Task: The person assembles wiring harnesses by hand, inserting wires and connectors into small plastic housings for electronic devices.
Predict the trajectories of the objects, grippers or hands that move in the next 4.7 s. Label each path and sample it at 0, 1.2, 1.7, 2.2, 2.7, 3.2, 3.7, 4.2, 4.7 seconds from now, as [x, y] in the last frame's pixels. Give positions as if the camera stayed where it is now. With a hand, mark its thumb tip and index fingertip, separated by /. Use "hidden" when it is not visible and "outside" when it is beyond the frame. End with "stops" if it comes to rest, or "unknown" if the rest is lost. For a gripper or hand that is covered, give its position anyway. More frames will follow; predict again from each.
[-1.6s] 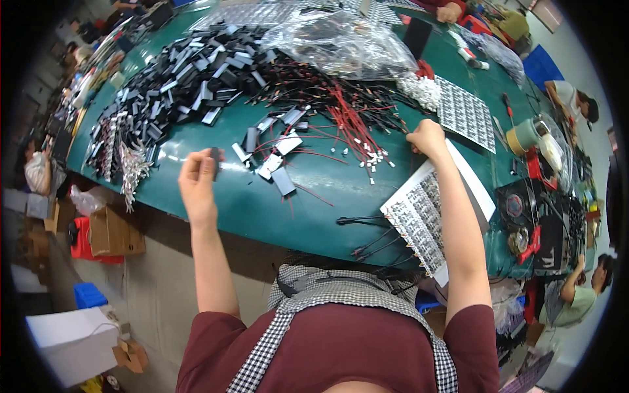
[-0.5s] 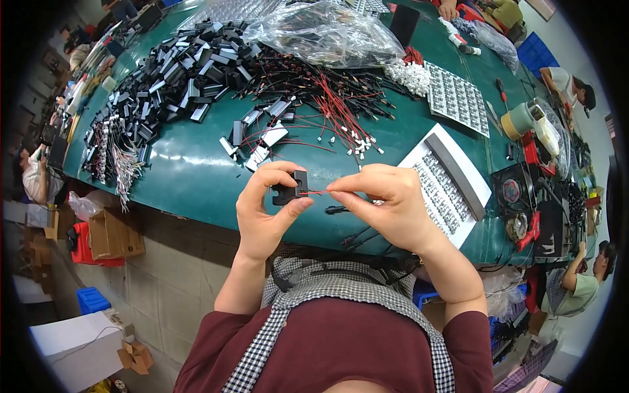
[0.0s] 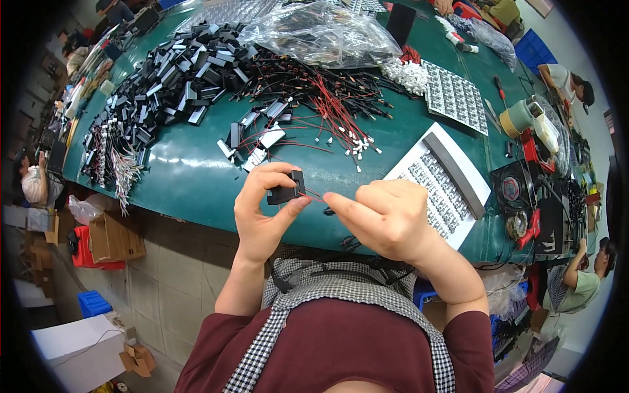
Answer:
black plastic housing: [286, 189] [320, 197] [327, 194] [279, 108] stops
red and black wire with connector: [314, 197] [318, 195] [321, 195] [275, 109] hidden hidden hidden hidden hidden
black plastic housing: [198, 115] [198, 115] [198, 115] [198, 115] [198, 115] [196, 117] [232, 150] [285, 165] [300, 174]
red and black wire with connector: hidden hidden hidden hidden hidden [336, 131] [362, 119] [373, 116] [368, 101]
left hand: [309, 202]/[290, 186] [323, 210]/[313, 181] [305, 191]/[309, 188] [254, 106]/[257, 110] [274, 152]/[284, 138] [201, 118]/[189, 116] [217, 144]/[236, 128] [271, 153]/[292, 142] [289, 161]/[307, 155]
right hand: [343, 205]/[339, 198] [317, 220]/[318, 170] [320, 207]/[327, 179] [351, 157]/[352, 142] [354, 157]/[363, 152] [342, 139]/[349, 135] [364, 119]/[367, 117] [370, 111]/[371, 113] [373, 105]/[366, 102]

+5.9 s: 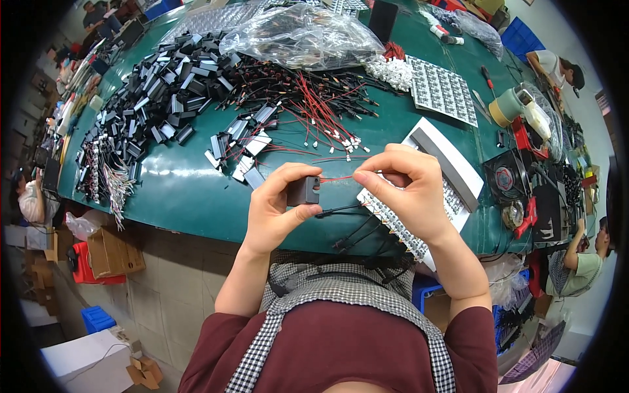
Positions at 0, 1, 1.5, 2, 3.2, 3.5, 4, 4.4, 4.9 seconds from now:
black plastic housing: [304, 192] [304, 189] [343, 224] [336, 180] [268, 160] [222, 113] [241, 111] stops
red and black wire with connector: [337, 179] [335, 182] [343, 230] [335, 179] [257, 141] [239, 118] hidden hidden hidden
black plastic housing: hidden hidden hidden hidden hidden hidden [181, 122] [184, 130] [281, 167]
red and black wire with connector: hidden hidden hidden hidden hidden hidden [353, 138] [352, 135] [322, 181]
left hand: [322, 210]/[316, 169] [323, 209]/[317, 169] [348, 212]/[353, 200] [314, 185]/[326, 168] [239, 127]/[241, 121] [242, 127]/[241, 122] [188, 126]/[181, 115] [195, 132]/[184, 123] [289, 177]/[273, 151]
right hand: [362, 179]/[365, 172] [352, 182]/[357, 178] [338, 245]/[331, 192] [330, 193]/[343, 166] [345, 169]/[345, 147] [371, 162]/[371, 157] [368, 149]/[361, 142] [363, 138]/[356, 146] [351, 196]/[344, 186]

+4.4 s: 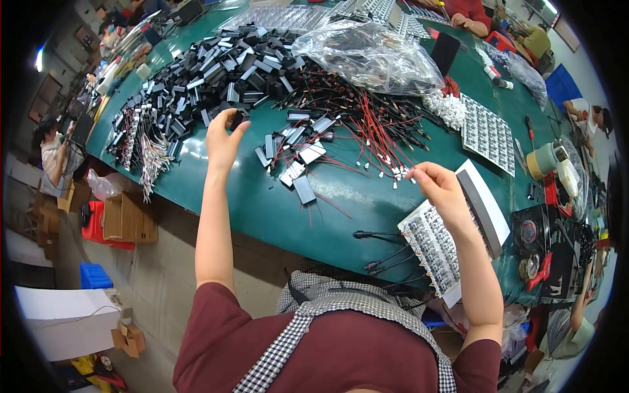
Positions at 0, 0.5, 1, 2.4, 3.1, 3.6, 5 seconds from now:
black plastic housing: [236, 120] [338, 182] [340, 191] [342, 194] [380, 223] [366, 225] [271, 192]
red and black wire with connector: [406, 165] [373, 204] [367, 211] [370, 212] [370, 226] [330, 210] [299, 211]
left hand: [246, 125]/[237, 113] [343, 193]/[337, 166] [341, 202]/[346, 175] [339, 206]/[352, 182] [364, 235]/[379, 212] [310, 193]/[317, 196] [204, 121]/[200, 123]
right hand: [416, 170]/[407, 175] [401, 225]/[396, 214] [394, 226]/[389, 219] [395, 227]/[392, 225] [370, 236]/[387, 207] [349, 232]/[363, 217] [401, 189]/[401, 187]

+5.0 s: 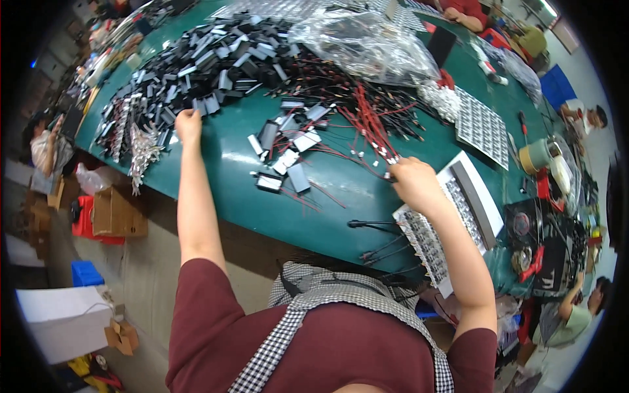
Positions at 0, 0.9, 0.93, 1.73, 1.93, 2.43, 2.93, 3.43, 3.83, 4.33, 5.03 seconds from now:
black plastic housing: [197, 109] [315, 173] [317, 173] [345, 198] [343, 203] [342, 207] [345, 211] [346, 209] [365, 216] [379, 210] [375, 200]
red and black wire with connector: [389, 157] [398, 155] [397, 159] [378, 200] [377, 204] [377, 208] [378, 208] [377, 215] [362, 234] [367, 224] [350, 191]
left hand: [204, 107]/[200, 110] [304, 177]/[311, 145] [308, 176]/[315, 145] [343, 215]/[355, 185] [342, 220]/[354, 193] [341, 222]/[354, 197] [343, 227]/[356, 204] [348, 222]/[361, 199] [353, 214]/[364, 201] [354, 217]/[363, 195] [331, 179]/[341, 184]
right hand: [400, 182]/[400, 179] [402, 162]/[396, 159] [400, 168]/[394, 165] [398, 209]/[396, 202] [396, 210]/[395, 207] [396, 215]/[394, 217] [396, 213]/[394, 215] [393, 222]/[392, 218] [367, 246]/[378, 193] [367, 224]/[379, 195] [361, 209]/[377, 195]

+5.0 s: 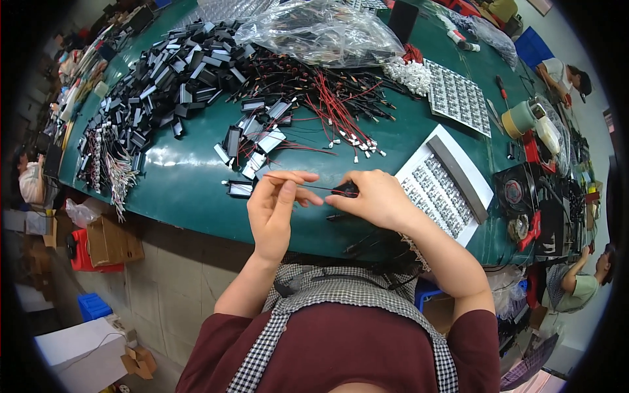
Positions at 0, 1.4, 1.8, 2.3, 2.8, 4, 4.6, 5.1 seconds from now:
black plastic housing: [345, 191] [270, 139] [282, 122] [247, 129] hidden [232, 143] stops
red and black wire with connector: [314, 188] [246, 117] [251, 127] [246, 102] hidden hidden hidden hidden
black plastic housing: hidden hidden hidden hidden hidden [213, 113] [216, 176] [218, 173]
black plastic housing: hidden hidden hidden hidden hidden [136, 164] [136, 164] [176, 128]
red and black wire with connector: hidden hidden hidden hidden [355, 117] [366, 124] [364, 116] [377, 107]
left hand: [288, 181]/[301, 183] [239, 116]/[250, 120] [204, 124]/[211, 122] [246, 106]/[254, 107] [245, 139]/[251, 112] [220, 122]/[218, 105] [218, 158]/[214, 163] [188, 128]/[169, 128]
right hand: [331, 203]/[347, 184] [259, 154]/[252, 125] [278, 135]/[267, 113] [332, 110]/[336, 104] [361, 126]/[366, 126] [373, 130]/[368, 133] [371, 123]/[363, 124] [375, 112]/[364, 112]

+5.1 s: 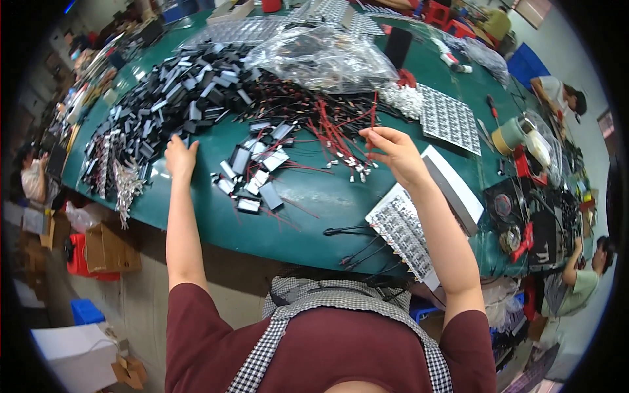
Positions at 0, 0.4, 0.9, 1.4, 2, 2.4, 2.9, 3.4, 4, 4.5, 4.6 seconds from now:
black plastic housing: [184, 140] [180, 148] [322, 198] [356, 201] [319, 194] [320, 196] [323, 197] [332, 203] [327, 191] [287, 172] [288, 171]
red and black wire with connector: [372, 128] [360, 136] [361, 110] [354, 131] [357, 196] [356, 203] [356, 208] [353, 210] [351, 199] [336, 177] [332, 176]
left hand: [195, 142]/[177, 140] [180, 147]/[180, 137] [339, 203]/[344, 180] [367, 200]/[370, 186] [333, 203]/[331, 171] [329, 206]/[329, 175] [335, 212]/[335, 175] [342, 216]/[339, 190] [323, 190]/[321, 191] [281, 165]/[283, 170] [282, 165]/[284, 169]
right hand: [371, 132]/[361, 133] [359, 131]/[357, 135] [363, 124]/[356, 133] [361, 139]/[346, 144] [383, 197]/[386, 196] [374, 207]/[375, 201] [373, 212]/[377, 207] [368, 213]/[370, 206] [367, 202]/[361, 207] [389, 185]/[385, 193] [390, 186]/[387, 181]

